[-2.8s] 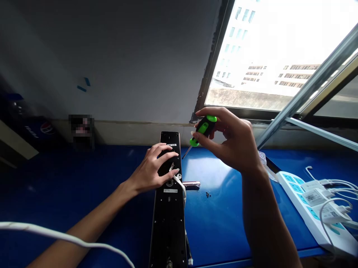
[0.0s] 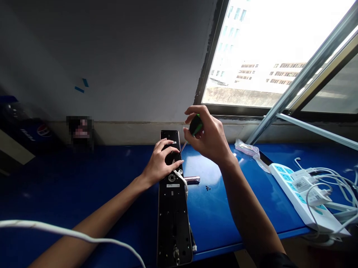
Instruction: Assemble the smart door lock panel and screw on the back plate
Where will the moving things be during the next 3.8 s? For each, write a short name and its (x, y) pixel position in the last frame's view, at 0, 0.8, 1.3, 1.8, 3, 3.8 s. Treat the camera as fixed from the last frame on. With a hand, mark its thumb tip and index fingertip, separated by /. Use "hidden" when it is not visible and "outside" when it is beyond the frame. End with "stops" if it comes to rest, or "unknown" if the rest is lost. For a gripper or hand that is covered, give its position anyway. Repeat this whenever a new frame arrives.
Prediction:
green and black screwdriver: (193, 130) (194, 129) (194, 131) (194, 130) (201, 126) (224, 149)
left hand: (182, 161)/(179, 154) (182, 161)/(179, 153) (182, 161)/(179, 153) (181, 161)/(179, 154) (179, 156)/(180, 154) (201, 166)/(205, 169)
right hand: (189, 132)/(185, 115) (191, 133)/(186, 114) (190, 131)/(187, 117) (191, 134)/(186, 113) (199, 129)/(197, 108) (220, 150)/(208, 134)

